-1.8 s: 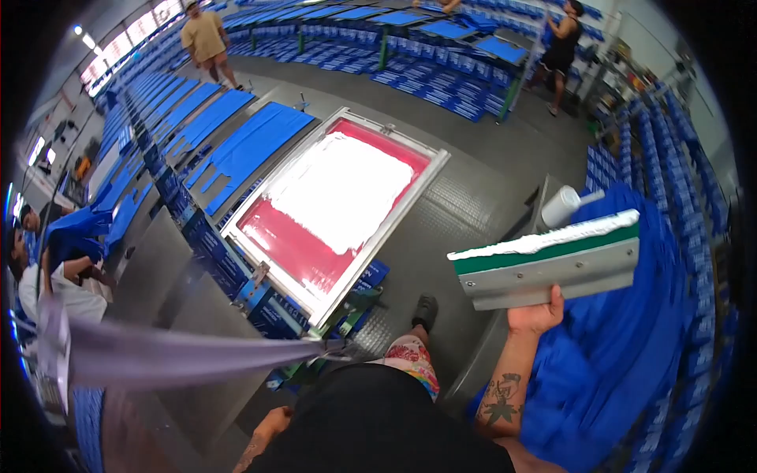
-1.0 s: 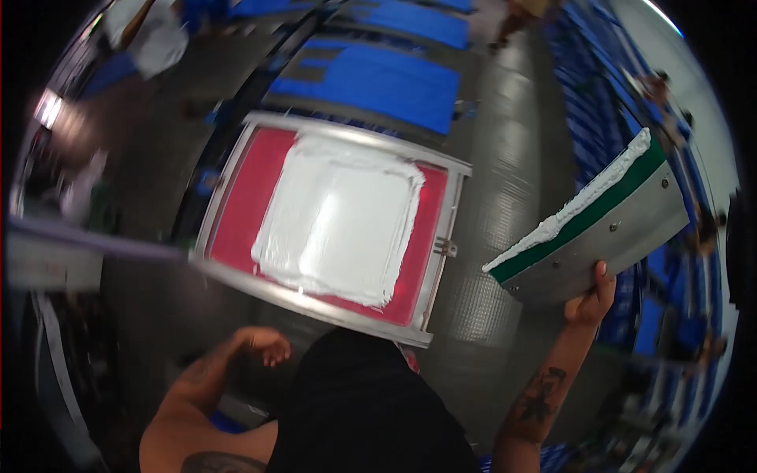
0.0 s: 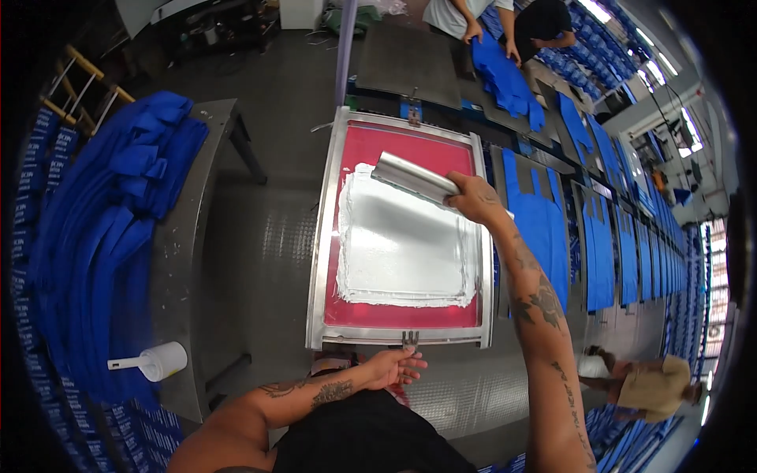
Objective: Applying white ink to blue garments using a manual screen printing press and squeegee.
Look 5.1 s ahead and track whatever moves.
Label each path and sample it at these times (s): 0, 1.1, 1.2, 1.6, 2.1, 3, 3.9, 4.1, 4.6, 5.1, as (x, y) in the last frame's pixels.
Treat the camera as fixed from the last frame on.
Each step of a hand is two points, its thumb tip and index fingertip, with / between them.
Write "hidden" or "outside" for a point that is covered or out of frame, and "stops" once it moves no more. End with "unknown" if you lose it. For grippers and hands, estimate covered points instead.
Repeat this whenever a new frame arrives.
metal squeegee with green blade: (432, 192) (406, 165) (412, 163) (419, 177) (405, 185) (410, 241) (415, 202) (414, 201) (414, 185) (412, 314)
left hand: (410, 347)/(420, 356) (372, 362)/(377, 369) (353, 374)/(358, 379) (413, 350)/(420, 355) (414, 350)/(410, 360) (368, 299)/(354, 288) (364, 204)/(375, 192) (363, 201)/(375, 189) (366, 185)/(365, 176) (357, 331)/(372, 311)
right hand: (447, 199)/(445, 183) (419, 149)/(409, 144) (423, 149)/(412, 142) (444, 182)/(436, 164) (432, 192)/(431, 179) (432, 255)/(428, 244) (456, 217)/(454, 204) (455, 216)/(452, 204) (456, 201)/(453, 187) (459, 327)/(455, 312)

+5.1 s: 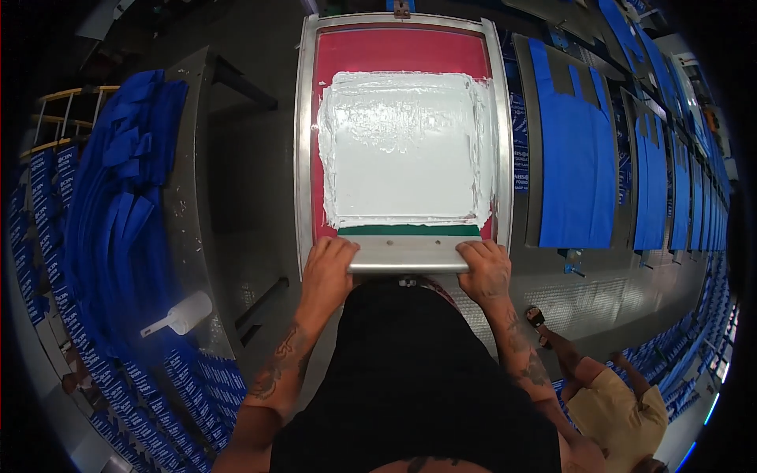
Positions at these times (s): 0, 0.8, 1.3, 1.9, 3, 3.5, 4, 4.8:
metal squeegee with green blade: (408, 250) (410, 218) (411, 187) (420, 64) (397, 56) (403, 83) (410, 249) (519, 175)
aluminium printing screen with red mesh: (405, 142) (405, 142) (405, 142) (405, 142) (389, 158) (399, 158) (403, 145) (419, 154)
left hand: (346, 270)/(359, 248) (344, 226)/(352, 214) (345, 192)/(352, 177) (359, 69)/(349, 59) (406, 283)/(404, 301) (411, 289)/(418, 303) (420, 286)/(419, 306) (296, 241)/(305, 252)
right hand: (468, 264)/(463, 247) (467, 232)/(465, 215) (473, 199)/(469, 182) (476, 79)/(470, 60) (426, 61)/(420, 46) (436, 83)/(423, 67) (450, 264)/(436, 249) (529, 195)/(520, 183)

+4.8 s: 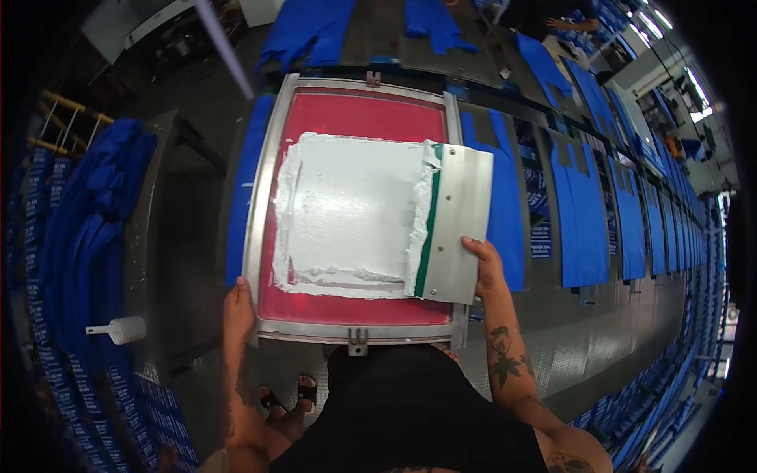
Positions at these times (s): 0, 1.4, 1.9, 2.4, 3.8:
metal squeegee with green blade: (455, 222) (455, 231) (375, 172) (360, 289) (368, 204)
aluminium printing screen with red mesh: (361, 207) (363, 224) (361, 213) stops
left hand: (242, 277)/(251, 294) (265, 278)/(273, 287) (271, 261)/(259, 244) (303, 300)/(314, 283) (316, 203)/(320, 197)
right hand: (465, 240)/(458, 232) (463, 248)/(455, 245) (404, 193)/(409, 177) (425, 308)/(418, 289) (415, 210)/(416, 201)

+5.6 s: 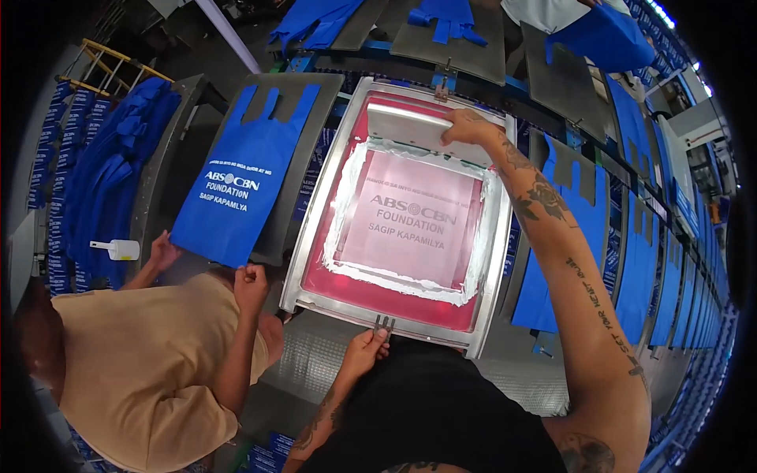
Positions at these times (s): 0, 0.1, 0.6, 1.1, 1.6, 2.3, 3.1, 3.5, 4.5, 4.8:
metal squeegee with green blade: (428, 134) (428, 140) (394, 285) (499, 233) (575, 272) (605, 286) (600, 280) (595, 286) (533, 337) (549, 259)
aluminium printing screen with red mesh: (405, 215) (404, 215) (408, 205) (406, 213) (484, 233) (553, 258) (546, 257) (539, 262) (541, 254) (541, 254)
left hand: (382, 328)/(388, 339) (384, 329)/(390, 338) (393, 326)/(397, 336) (299, 251)/(292, 248) (369, 271)/(370, 278) (451, 295)/(439, 302) (451, 283)/(438, 288) (447, 291)/(433, 290) (490, 343)/(508, 329) (508, 254)/(514, 249)
right hand: (446, 145)/(445, 128) (445, 149)/(442, 133) (422, 303)/(411, 288) (505, 245)/(505, 241) (583, 291)/(574, 282) (611, 299)/(602, 296) (607, 291)/(596, 285) (602, 296)/(591, 291) (558, 355)/(561, 341) (571, 283)/(572, 273)

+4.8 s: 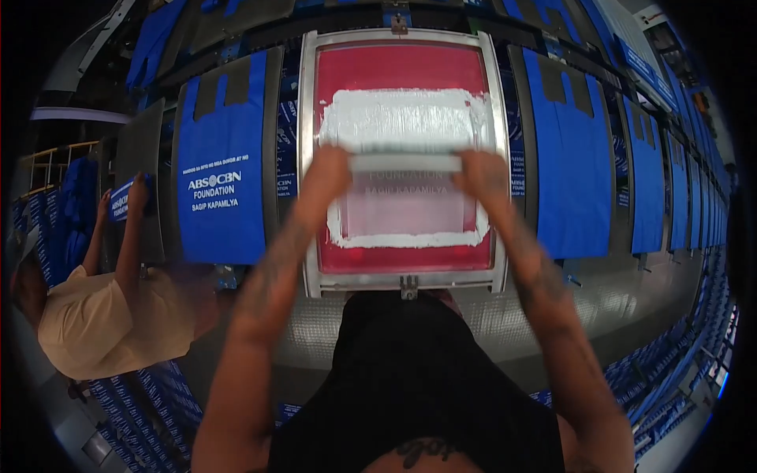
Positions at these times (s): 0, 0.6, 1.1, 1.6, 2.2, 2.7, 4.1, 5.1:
metal squeegee with green blade: (403, 161) (395, 127) (404, 136) (396, 84) (390, 77) (395, 71) (426, 150) (408, 117)
left hand: (340, 177)/(349, 167) (339, 136)/(341, 127) (345, 139)/(351, 132) (341, 96)/(339, 76) (401, 287)/(407, 302) (406, 295)/(414, 312) (414, 282)/(411, 291) (384, 269)/(381, 274)
right hand: (454, 179)/(452, 167) (446, 132)/(445, 122) (458, 139)/(455, 132) (444, 89)/(438, 73) (418, 80)/(413, 68) (419, 78)/(415, 61) (472, 170)/(466, 152) (436, 125)/(428, 117)

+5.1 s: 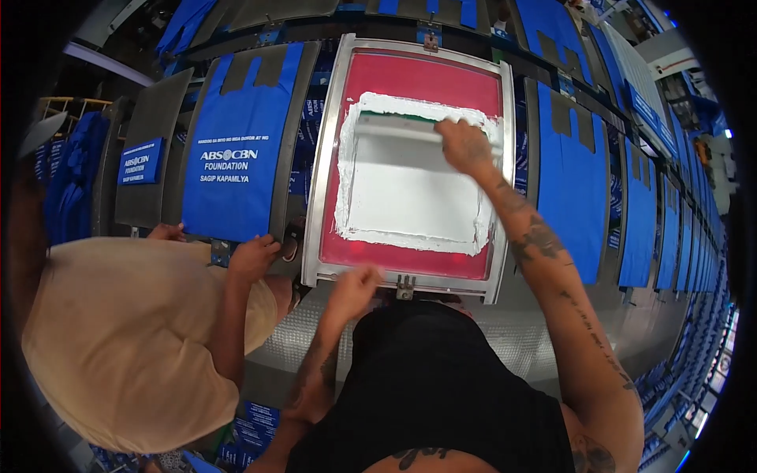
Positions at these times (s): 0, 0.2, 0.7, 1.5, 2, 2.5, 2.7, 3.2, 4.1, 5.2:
metal squeegee with green blade: (423, 130) (408, 195) (403, 264) (404, 246) (419, 91) (412, 119) (410, 98) (414, 82) (418, 101) (518, 186)
aluminium printing screen with red mesh: (414, 164) (414, 164) (414, 164) (414, 164) (414, 164) (414, 164) (408, 169) (407, 180) (404, 172) (411, 172)
left hand: (381, 271)/(377, 277) (350, 213)/(355, 179) (346, 276)/(357, 254) (346, 248)/(355, 240) (356, 95)/(357, 82) (380, 295)/(375, 314) (395, 298)/(390, 312) (400, 298)/(400, 317) (405, 295)/(406, 303) (308, 223)/(300, 227)
right hand: (448, 141)/(442, 132) (435, 213)/(426, 197) (457, 286)/(456, 265) (456, 265)/(453, 250) (467, 108)/(464, 87) (450, 126)/(445, 113) (444, 99)/(438, 83) (439, 89)/(435, 72) (446, 112)/(439, 95) (530, 197)/(519, 195)

